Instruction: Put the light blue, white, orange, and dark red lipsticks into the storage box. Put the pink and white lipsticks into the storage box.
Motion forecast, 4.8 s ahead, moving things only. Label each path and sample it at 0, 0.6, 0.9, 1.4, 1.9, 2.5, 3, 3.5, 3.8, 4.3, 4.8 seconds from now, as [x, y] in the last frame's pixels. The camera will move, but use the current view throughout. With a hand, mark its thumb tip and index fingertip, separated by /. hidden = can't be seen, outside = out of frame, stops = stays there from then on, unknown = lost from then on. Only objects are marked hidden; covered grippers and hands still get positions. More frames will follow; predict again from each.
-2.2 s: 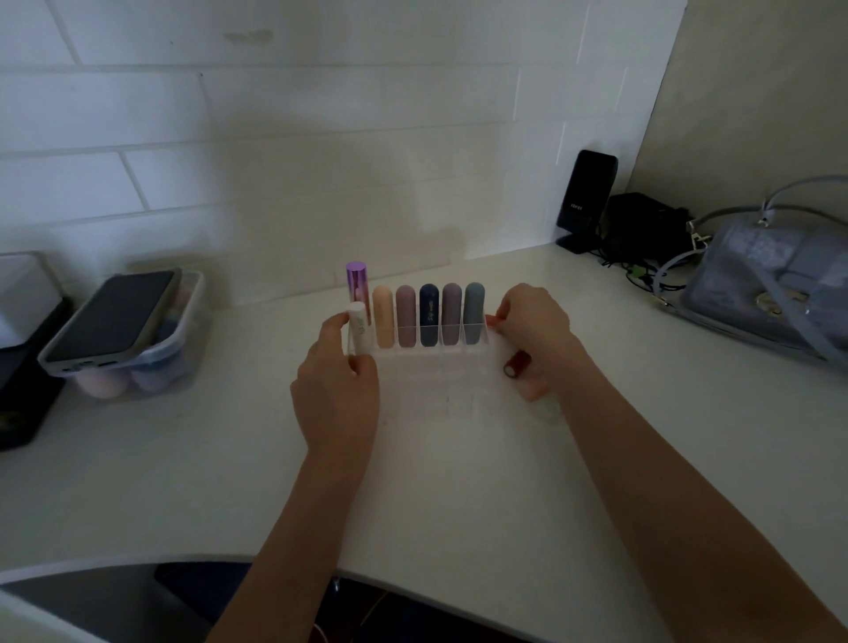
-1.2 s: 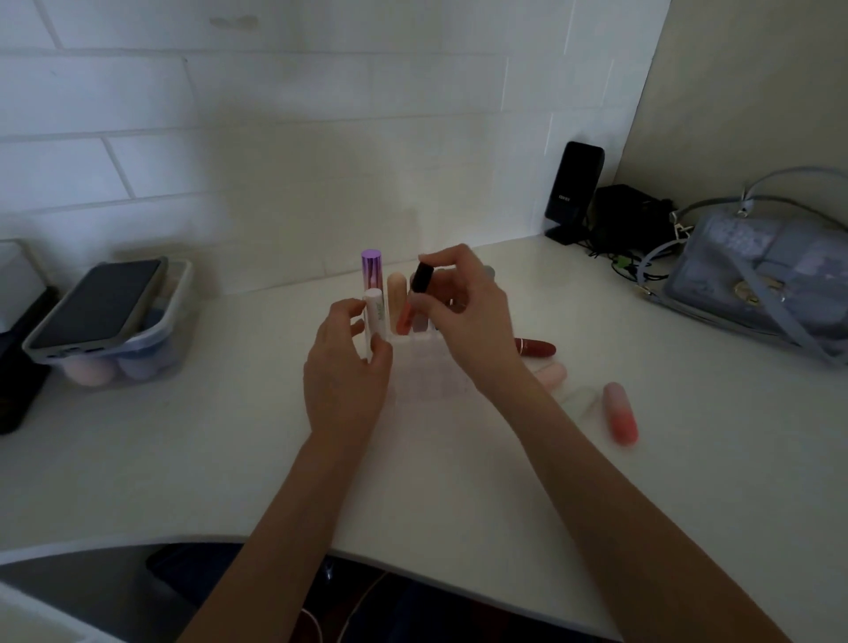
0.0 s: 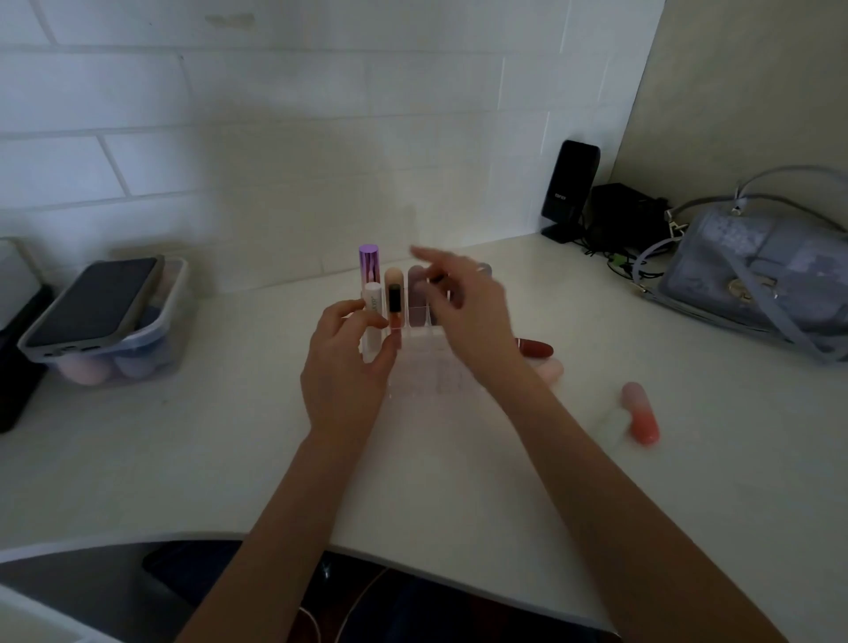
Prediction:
dark red lipstick: [529, 347] [507, 343] [512, 284] [431, 322] [430, 302] [418, 317] stops
coral and pink gradient lipstick: [640, 412] [640, 412] [640, 412] [640, 412] [640, 412] [640, 412] [640, 412] [632, 404] [628, 400] [572, 320] [448, 292]
rounded white lipstick: [611, 430] [611, 430] [611, 430] [611, 430] [611, 430] [611, 430] hidden hidden hidden [488, 389] [329, 307]
left hand: [395, 332]/[387, 323] [396, 334]/[391, 328] [395, 332]/[390, 329] [430, 339]/[415, 313] [396, 336]/[393, 322] [398, 340]/[399, 327] [409, 339]/[409, 331] [614, 439]/[600, 364] [585, 405]/[578, 357] [501, 381]/[498, 360] [346, 288]/[337, 293]
right hand: [427, 281]/[412, 249] [509, 350]/[507, 343] [516, 268]/[515, 278] [430, 277]/[448, 293] [422, 292]/[446, 280] [430, 285]/[413, 278] [500, 291]/[491, 283] [611, 388]/[615, 380] [580, 382]/[588, 369] [568, 303]/[580, 296] [452, 296]/[463, 285]

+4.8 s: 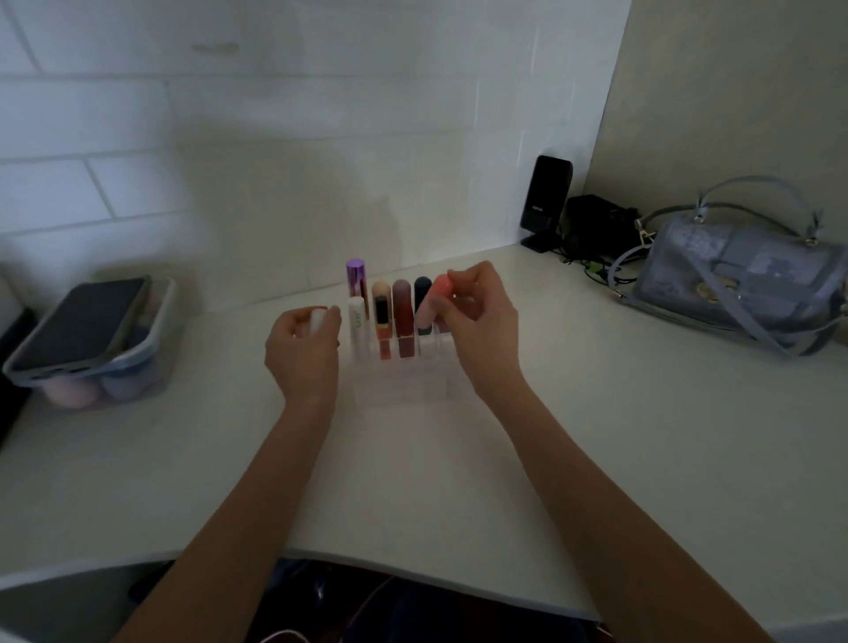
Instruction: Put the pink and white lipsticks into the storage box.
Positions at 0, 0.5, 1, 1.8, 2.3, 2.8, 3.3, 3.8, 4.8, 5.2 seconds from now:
coral and pink gradient lipstick: [433, 302] [431, 325] stops
rounded white lipstick: [318, 321] [352, 322] [405, 334] [426, 306] [445, 308] [443, 309] [451, 295] [461, 303] [455, 329] [455, 329]
pale pink lipstick: hidden hidden hidden hidden hidden [399, 316] [406, 318] [413, 326] [411, 327] [425, 307]
left hand: [334, 302]/[326, 307] [365, 309]/[353, 300] [425, 330]/[394, 313] [402, 320]/[390, 303] [384, 310]/[397, 322] [409, 320]/[388, 296] [419, 324]/[393, 308] [423, 328]/[405, 320] [417, 332]/[405, 317] [415, 326]/[400, 306]
right hand: [437, 306]/[448, 295] [445, 294]/[438, 292] [406, 327]/[413, 319] [439, 302]/[447, 293] [454, 293]/[454, 295] [447, 296]/[442, 280] [447, 301]/[449, 263] [465, 312]/[465, 276] [421, 321]/[417, 299] [432, 299]/[427, 291]

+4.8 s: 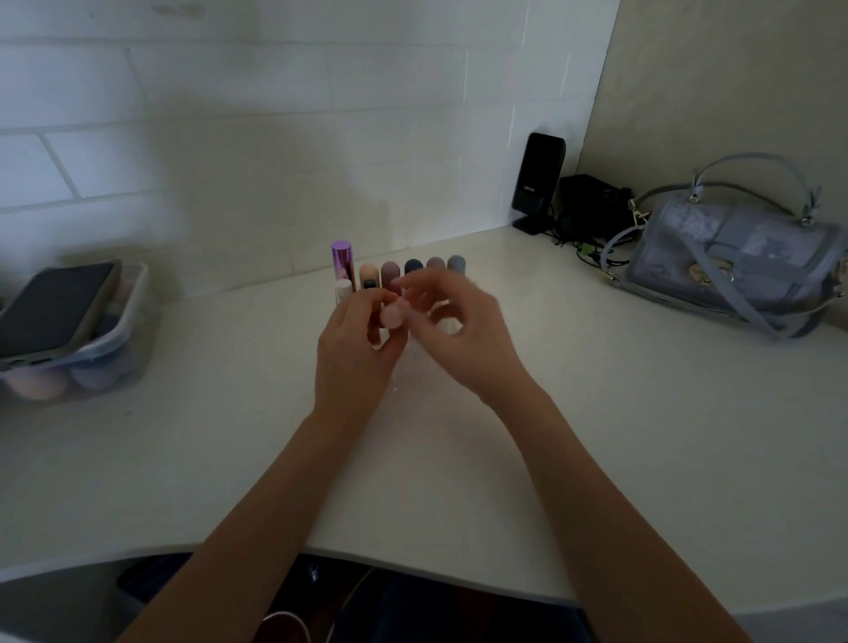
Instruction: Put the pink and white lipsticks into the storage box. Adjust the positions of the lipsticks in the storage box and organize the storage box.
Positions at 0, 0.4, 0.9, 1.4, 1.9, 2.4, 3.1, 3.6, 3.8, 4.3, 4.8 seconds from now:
clear plastic lipstick organizer: [409, 350] [409, 350] [409, 350] [409, 350] [409, 350] [409, 350] [409, 350] [409, 350] [411, 346] [445, 347] [451, 354]
pale pink lipstick: [395, 313] [410, 291] [413, 310] [414, 311] [401, 294] [424, 287] [460, 298] [504, 323] stops
left hand: [403, 318]/[390, 302] [400, 311]/[384, 290] [404, 316]/[399, 293] [415, 312]/[408, 285] [401, 308]/[392, 288] [404, 314]/[401, 272] [391, 322]/[396, 307] [327, 295]/[303, 263] [347, 287]/[346, 270] [389, 286]/[418, 302] [388, 280]/[404, 289]
right hand: [406, 306]/[402, 283] [418, 283]/[412, 275] [424, 290]/[412, 301] [431, 285]/[410, 301] [424, 284]/[413, 269] [419, 293]/[431, 265] [461, 291]/[453, 278] [490, 286]/[485, 273] [459, 286]/[456, 279] [503, 275]/[476, 291] [504, 272]/[490, 281]

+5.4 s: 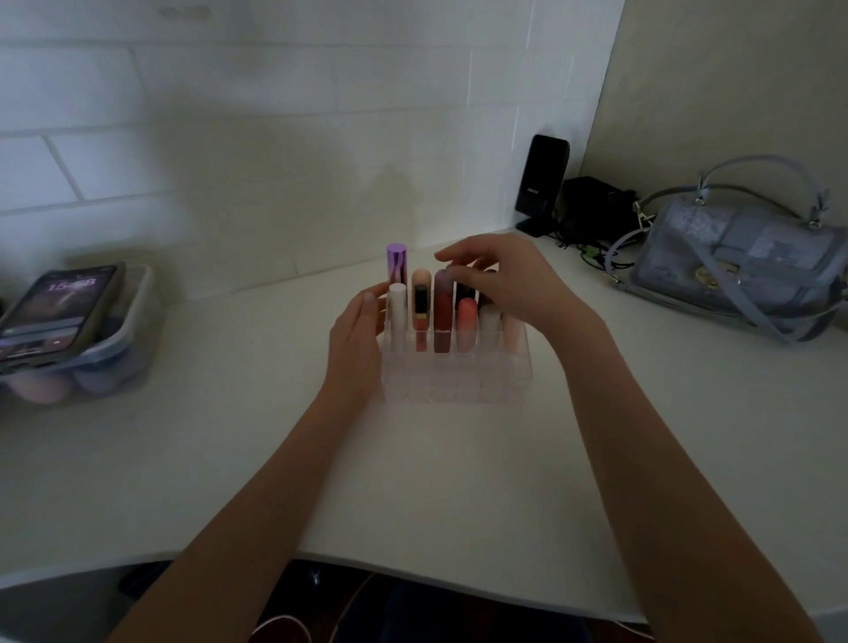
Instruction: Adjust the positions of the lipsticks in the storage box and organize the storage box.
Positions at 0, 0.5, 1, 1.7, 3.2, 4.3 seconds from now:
clear plastic lipstick organizer: [454, 358] [455, 358] [454, 359] [454, 359] [455, 357] [257, 308]
left hand: [367, 295]/[395, 288] [373, 293]/[390, 282] [402, 296]/[399, 308] [398, 309]/[394, 308] [373, 295]/[390, 291] [266, 329]/[210, 282]
right hand: [446, 267]/[436, 255] [408, 271]/[407, 265] [416, 281]/[411, 272] [438, 287]/[437, 278] [524, 286]/[497, 278] [290, 248]/[299, 266]

